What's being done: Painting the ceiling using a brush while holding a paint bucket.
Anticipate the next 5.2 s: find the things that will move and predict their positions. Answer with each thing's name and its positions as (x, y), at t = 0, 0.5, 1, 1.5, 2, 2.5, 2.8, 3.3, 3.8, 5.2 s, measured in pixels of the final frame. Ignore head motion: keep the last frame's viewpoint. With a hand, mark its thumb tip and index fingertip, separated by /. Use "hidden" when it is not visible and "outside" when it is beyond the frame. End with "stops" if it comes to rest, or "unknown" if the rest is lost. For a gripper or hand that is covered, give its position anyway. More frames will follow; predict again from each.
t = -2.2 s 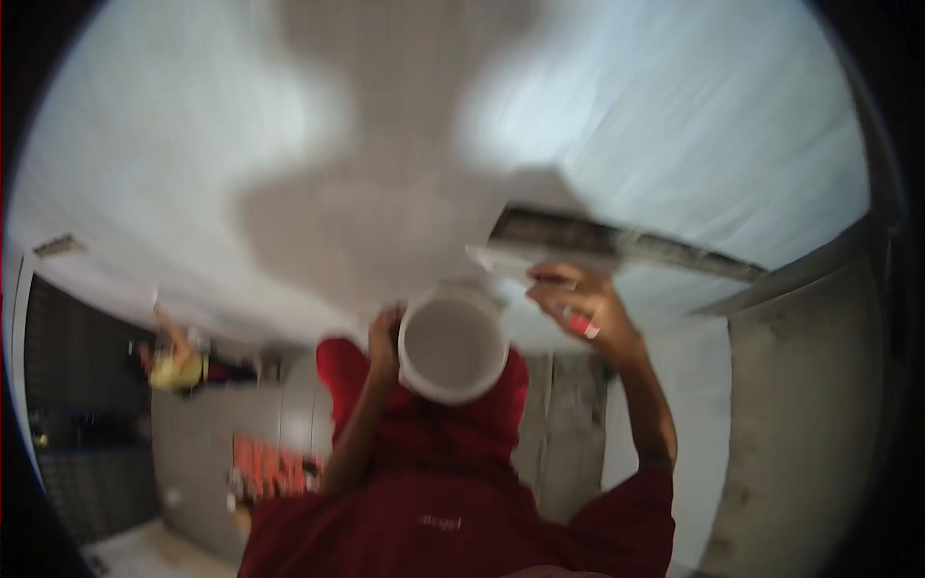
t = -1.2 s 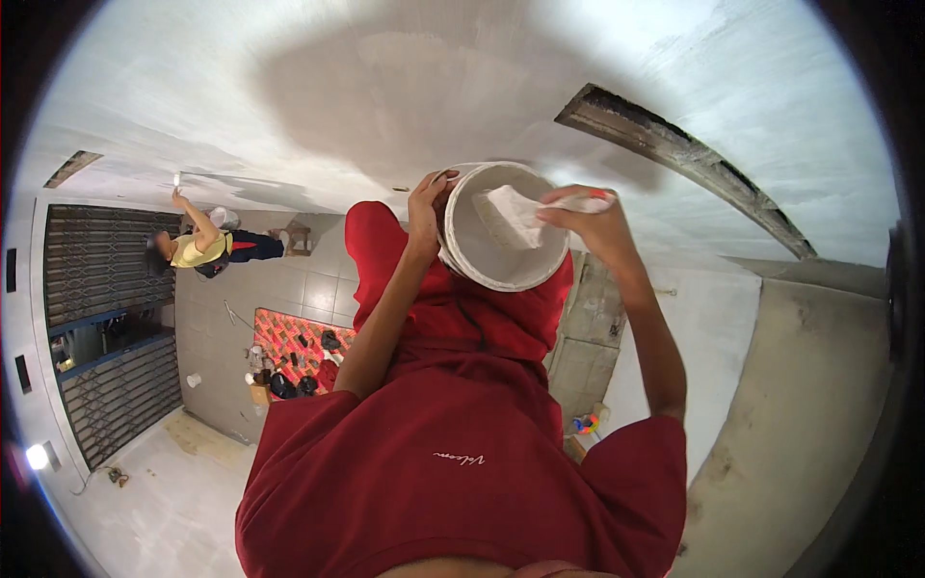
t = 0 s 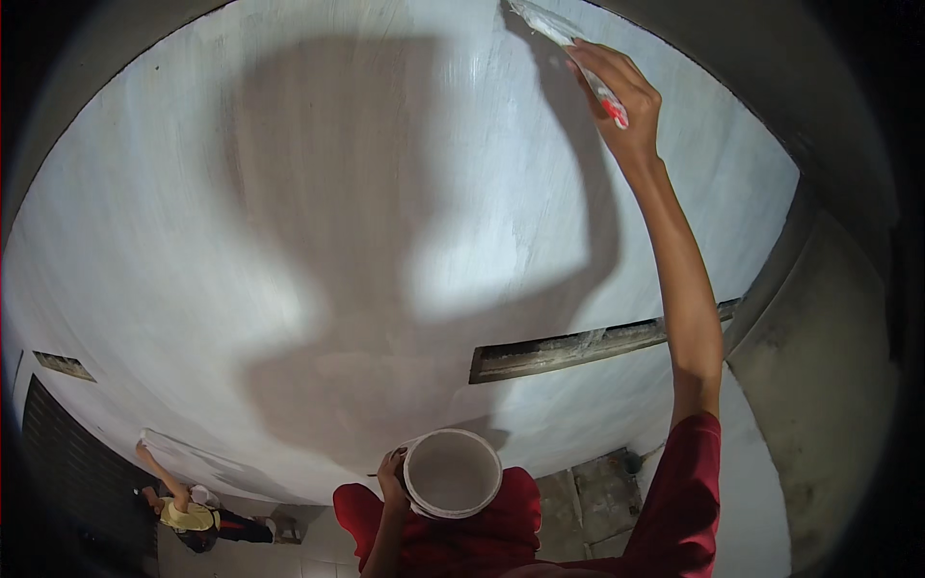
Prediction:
white paintbrush with red handle: (567, 43) (543, 70) (537, 37) (518, 175) (565, 39) (540, 47) (556, 36) (542, 22) (544, 27) (532, 48)
right hand: (587, 78)/(573, 45) (576, 91)/(554, 62) (568, 47)/(558, 54) (540, 192)/(522, 176) (582, 50)/(558, 27) (568, 71)/(543, 43) (578, 63)/(554, 30) (560, 48)/(544, 20) (561, 56)/(544, 25) (541, 60)/(533, 55)

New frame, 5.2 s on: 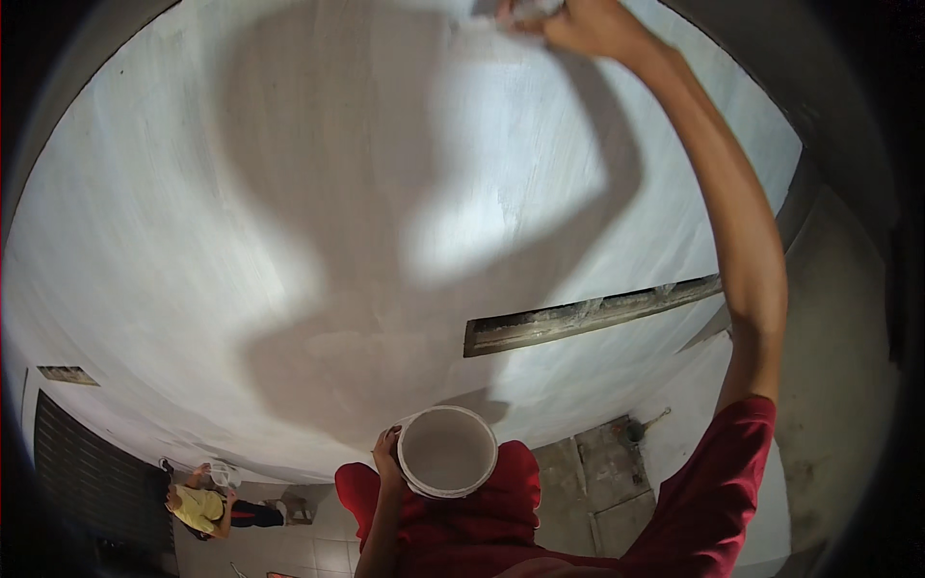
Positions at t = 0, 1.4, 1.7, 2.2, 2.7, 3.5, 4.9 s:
white paintbrush with red handle: (517, 6) (507, 215) (537, 11) (498, 212) (588, 33) hidden (509, 351)
right hand: (528, 18)/(519, 13) (540, 213)/(512, 202) (570, 6)/(560, 10) (528, 221)/(502, 216) (589, 14)/(586, 19) outside (514, 366)/(514, 356)

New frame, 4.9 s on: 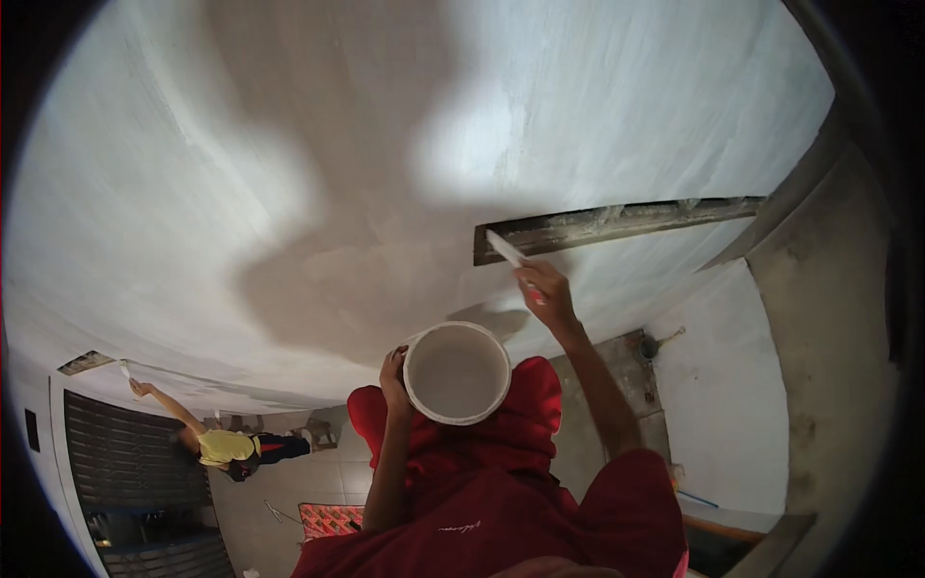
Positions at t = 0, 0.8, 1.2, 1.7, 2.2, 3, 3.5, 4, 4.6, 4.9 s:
white paintbrush with red handle: (516, 262) (442, 378) (443, 376) (434, 384) (486, 366) (499, 359) (498, 371) (508, 353) (552, 125) (569, 113)
right hand: (522, 278)/(521, 267) (451, 379)/(442, 376) (439, 390)/(433, 376) (444, 383)/(435, 379) (505, 362)/(501, 348) (529, 357)/(517, 343) (517, 374)/(516, 359) (534, 357)/(527, 342) (576, 162)/(555, 142) (600, 140)/(573, 116)

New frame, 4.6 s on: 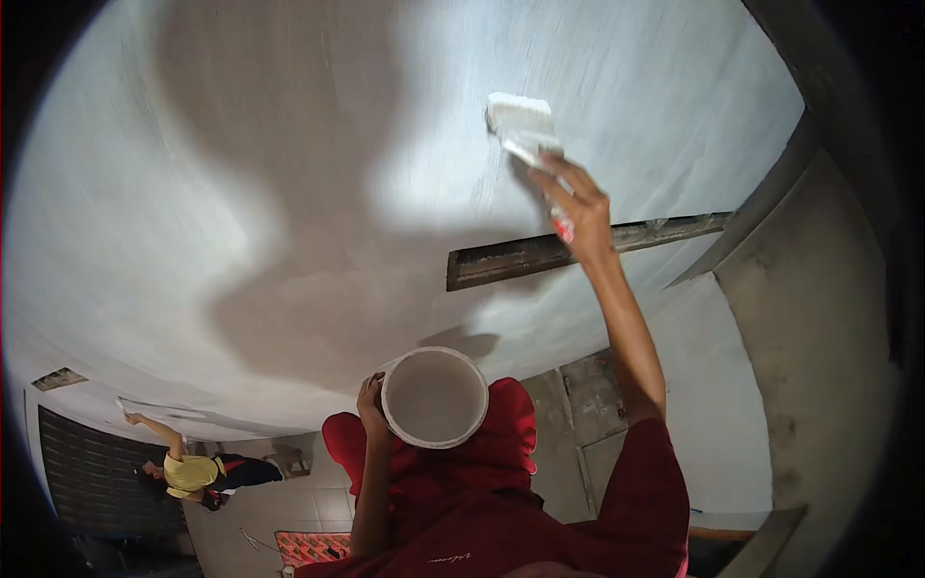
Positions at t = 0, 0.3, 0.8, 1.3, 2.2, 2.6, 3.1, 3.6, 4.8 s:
white paintbrush with red handle: (532, 152) (549, 141) (516, 152) (618, 17) (531, 134) (525, 193) (497, 244) (567, 154) (494, 245)
right hand: (554, 188)/(535, 168) (578, 166)/(553, 143) (539, 178)/(513, 159) outside (560, 169)/(529, 142) (544, 216)/(527, 199) (503, 268)/(497, 258) (565, 156)/(551, 140) (512, 263)/(499, 251)

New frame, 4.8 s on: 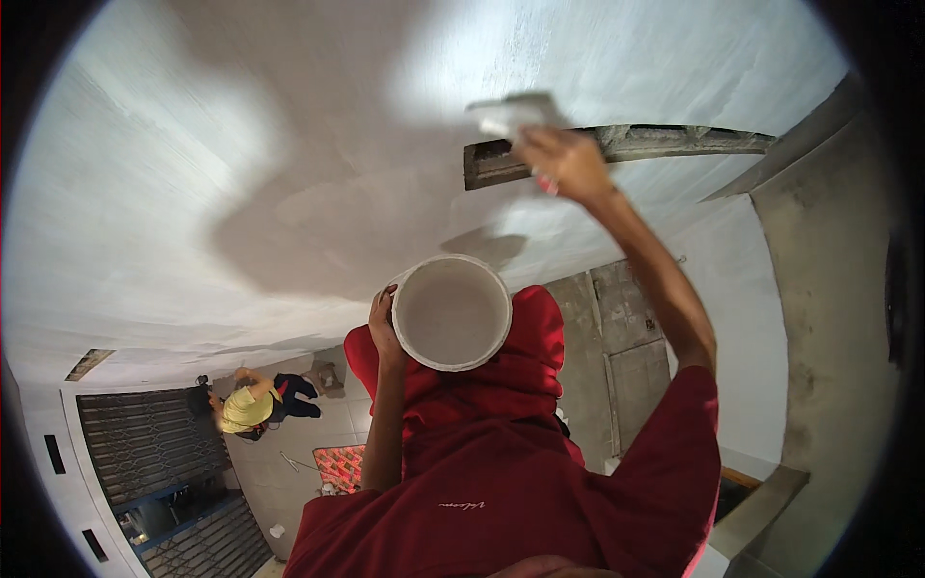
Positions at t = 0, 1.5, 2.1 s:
white paintbrush with red handle: (512, 136) (442, 319) (502, 288)
right hand: (534, 156)/(518, 142) (448, 315)/(438, 312) (532, 274)/(526, 264)

